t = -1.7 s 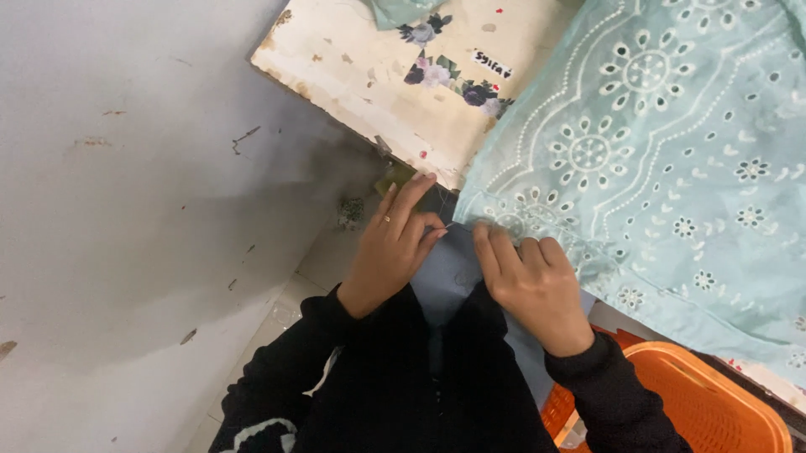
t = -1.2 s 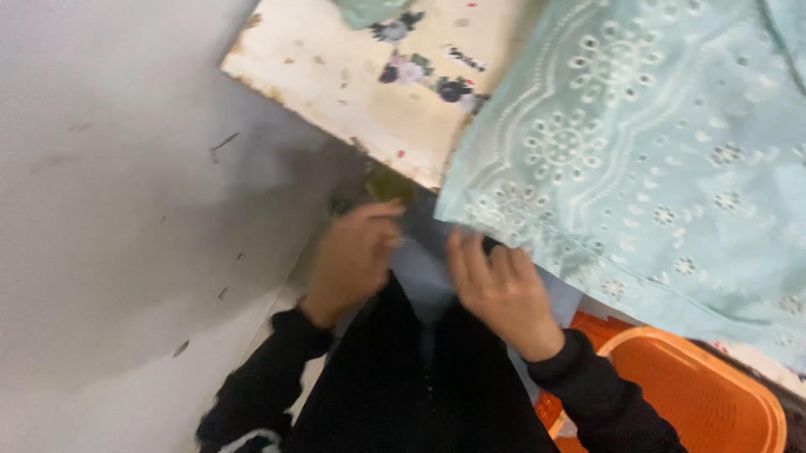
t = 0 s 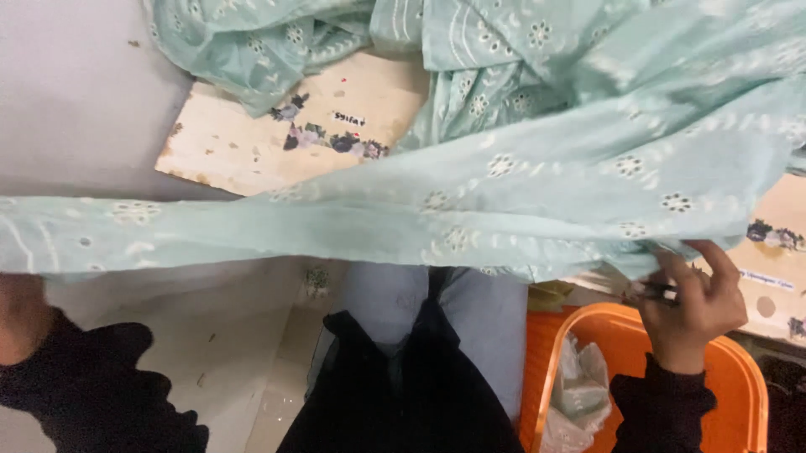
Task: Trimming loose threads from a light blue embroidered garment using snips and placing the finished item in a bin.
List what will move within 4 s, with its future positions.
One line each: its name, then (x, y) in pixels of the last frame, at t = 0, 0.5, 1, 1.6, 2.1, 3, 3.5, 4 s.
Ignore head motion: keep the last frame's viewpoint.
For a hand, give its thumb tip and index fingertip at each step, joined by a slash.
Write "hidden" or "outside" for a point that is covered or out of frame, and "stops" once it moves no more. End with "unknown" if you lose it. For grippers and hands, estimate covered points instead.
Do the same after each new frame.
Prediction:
light blue embroidered garment: (529, 189) (484, 200) (507, 176) (589, 367) outside (593, 432) stops
light blue embroidered garment: (472, 82) (472, 82) (472, 82) (472, 82) (472, 82) (593, 95) (530, 72) (566, 70)
thread snips with teal handles: (657, 292) outside (753, 126) hidden hidden hidden hidden hidden
right hand: (681, 268)/(661, 254) (773, 216)/(784, 228) (691, 103)/(789, 21) unknown

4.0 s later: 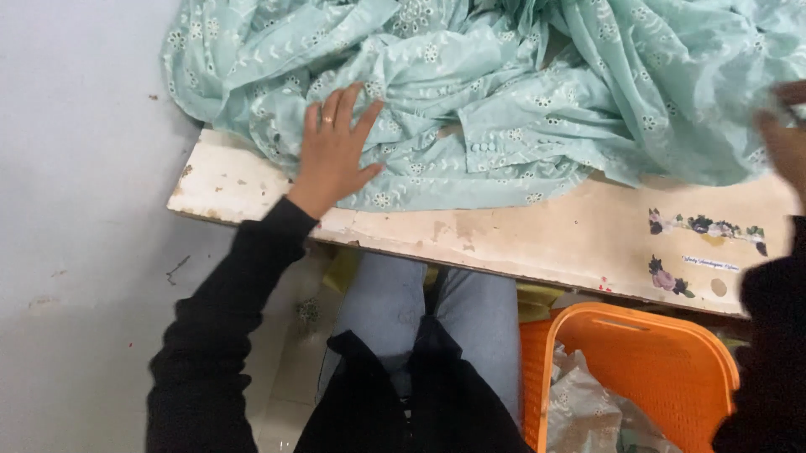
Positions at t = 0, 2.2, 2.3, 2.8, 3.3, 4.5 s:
light blue embroidered garment: (529, 101) (552, 137) (549, 129) (562, 93) (572, 104) (557, 117)
thread snips with teal handles: hidden (695, 133) (672, 154) (607, 240) (521, 244) (551, 225)
left hand: (381, 159)/(370, 99) (340, 150)/(351, 131) (341, 143)/(380, 127) (300, 32)/(313, 11) (451, 170)/(439, 142) (405, 180)/(417, 193)
right hand: (725, 110)/(741, 94) (640, 134)/(676, 83) (616, 152)/(649, 104) (566, 240)/(567, 211) (462, 255)/(517, 235) (528, 204)/(518, 209)

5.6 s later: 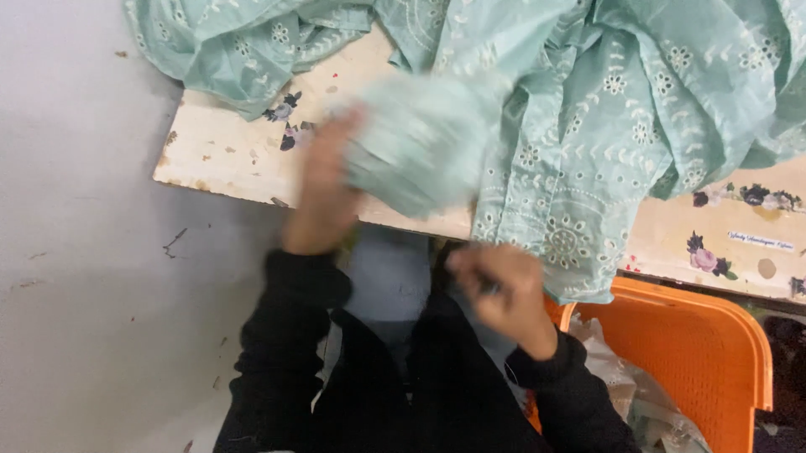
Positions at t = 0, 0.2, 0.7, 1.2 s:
light blue embroidered garment: (586, 107) (586, 109) (608, 90) (523, 139)
thread snips with teal handles: (485, 284) (468, 356) (543, 286) (630, 281)
left hand: (334, 131)/(332, 107) (95, 129)/(86, 105) (422, 115)/(398, 29) (94, 359)/(117, 335)
right hand: (460, 272)/(449, 265) (479, 352)/(433, 321) (557, 294)/(543, 245) (576, 292)/(553, 259)

